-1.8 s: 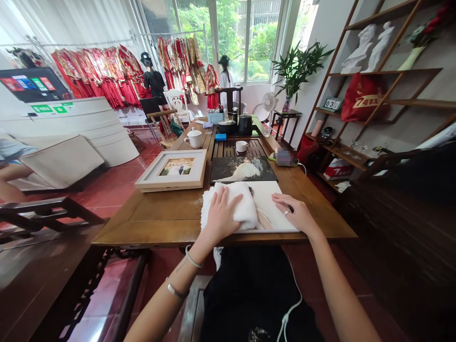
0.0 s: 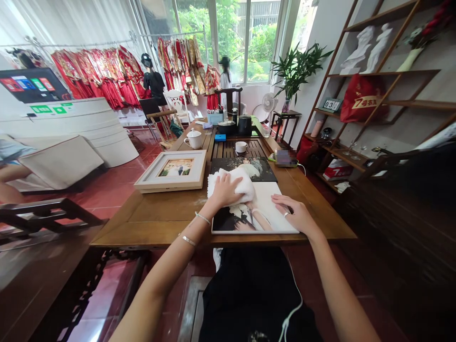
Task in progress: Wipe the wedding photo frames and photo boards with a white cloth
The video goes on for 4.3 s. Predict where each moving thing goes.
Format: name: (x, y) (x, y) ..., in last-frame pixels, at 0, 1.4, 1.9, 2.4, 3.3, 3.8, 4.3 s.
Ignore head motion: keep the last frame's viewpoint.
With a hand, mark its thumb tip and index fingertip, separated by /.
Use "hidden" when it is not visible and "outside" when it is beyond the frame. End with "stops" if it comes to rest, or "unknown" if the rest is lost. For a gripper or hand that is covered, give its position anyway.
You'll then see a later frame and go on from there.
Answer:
white cloth: (232, 187) (246, 187) (260, 212) (258, 210) (261, 186) (247, 201) (232, 218)
left hand: (242, 194)/(242, 179) (258, 198)/(255, 180) (281, 231)/(268, 201) (276, 231)/(267, 201) (265, 196)/(273, 184) (253, 219)/(261, 197) (235, 238)/(246, 210)

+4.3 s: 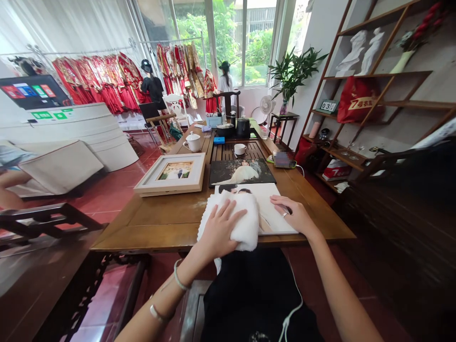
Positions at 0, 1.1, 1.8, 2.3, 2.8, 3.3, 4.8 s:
white cloth: (232, 219) (226, 217) (231, 198) (230, 189) (236, 212) (241, 210) (254, 196)
left hand: (235, 239)/(246, 212) (233, 238)/(238, 210) (238, 212)/(239, 192) (240, 201)/(238, 183) (247, 232)/(248, 204) (252, 229)/(252, 202) (266, 210)/(262, 188)

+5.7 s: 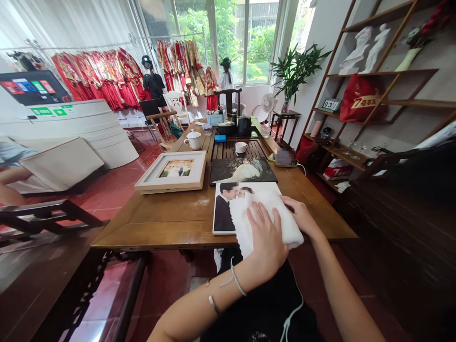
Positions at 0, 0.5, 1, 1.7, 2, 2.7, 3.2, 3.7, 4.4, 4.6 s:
white cloth: (266, 221) (255, 191) (259, 182) (229, 223) (227, 199) (224, 202) (226, 209) (228, 185) (225, 222) (227, 228)
left hand: (287, 243)/(275, 209) (260, 204)/(267, 185) (254, 190)/(271, 186) (228, 245)/(250, 218) (230, 212)/(241, 193) (226, 217)/(236, 195) (229, 226)/(240, 202) (232, 195)/(238, 179) (230, 243)/(239, 211) (233, 251)/(242, 216)

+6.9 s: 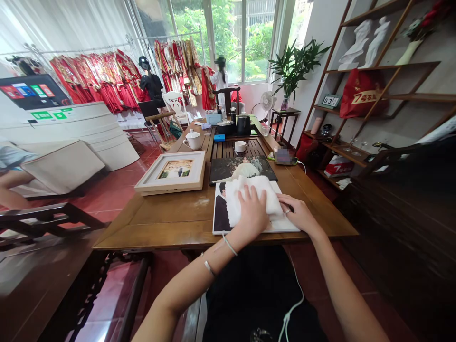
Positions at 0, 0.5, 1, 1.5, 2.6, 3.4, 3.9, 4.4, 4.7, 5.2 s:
white cloth: (254, 198) (267, 223) (252, 188) (260, 182) (225, 192) (221, 221) (225, 203) (235, 188) (254, 200) (263, 215)
left hand: (268, 214)/(264, 191) (285, 240)/(278, 210) (248, 195)/(265, 189) (254, 190)/(272, 187) (230, 200)/(236, 185) (224, 239)/(235, 210) (232, 215)/(238, 194) (242, 198)/(249, 182) (266, 214)/(268, 194) (275, 230)/(277, 206)

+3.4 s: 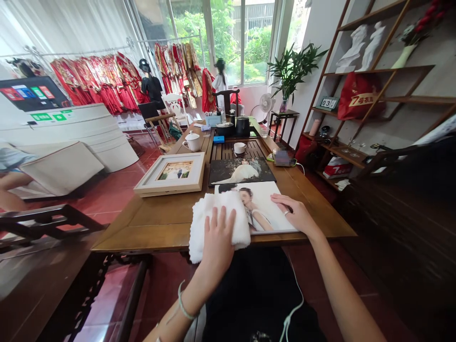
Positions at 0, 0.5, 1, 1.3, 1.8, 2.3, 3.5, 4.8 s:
white cloth: (220, 222) (224, 204) (234, 189) (253, 202) (262, 216) (254, 189) (226, 219) (200, 222)
white wedding photo board: (254, 207) (254, 207) (254, 207) (254, 207) (254, 207) (254, 207) (255, 206) (275, 194)
left hand: (223, 241)/(234, 212) (231, 217)/(237, 196) (241, 199)/(248, 183) (265, 216)/(267, 195) (274, 232)/(276, 208) (258, 200)/(269, 186) (227, 241)/(237, 212) (196, 241)/(207, 213)
right hand: (278, 204)/(269, 201) (277, 205)/(269, 202) (277, 205)/(268, 202) (279, 205)/(269, 202) (280, 210)/(269, 202) (278, 205)/(269, 202) (292, 213)/(297, 205) (300, 227)/(293, 208)

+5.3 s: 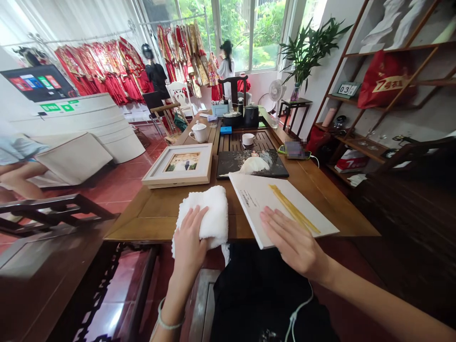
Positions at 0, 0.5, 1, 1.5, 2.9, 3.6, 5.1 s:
white cloth: (203, 218) (178, 223) (191, 216) (192, 214) (235, 198) (234, 194) (223, 192)
white wedding photo board: (279, 206) (272, 210) (270, 206) (268, 204) (266, 205) stops
left hand: (199, 237)/(208, 209) (173, 235)/(192, 215) (195, 234)/(206, 210) (184, 235)/(205, 213) (233, 208)/(245, 189) (236, 204)/(246, 185) (217, 204)/(235, 188)
right hand: (275, 240)/(255, 231) (252, 240)/(239, 235) (249, 233)/(234, 222) (259, 236)/(230, 220) (294, 198)/(290, 193) (285, 197)/(276, 191) (285, 198)/(276, 192)

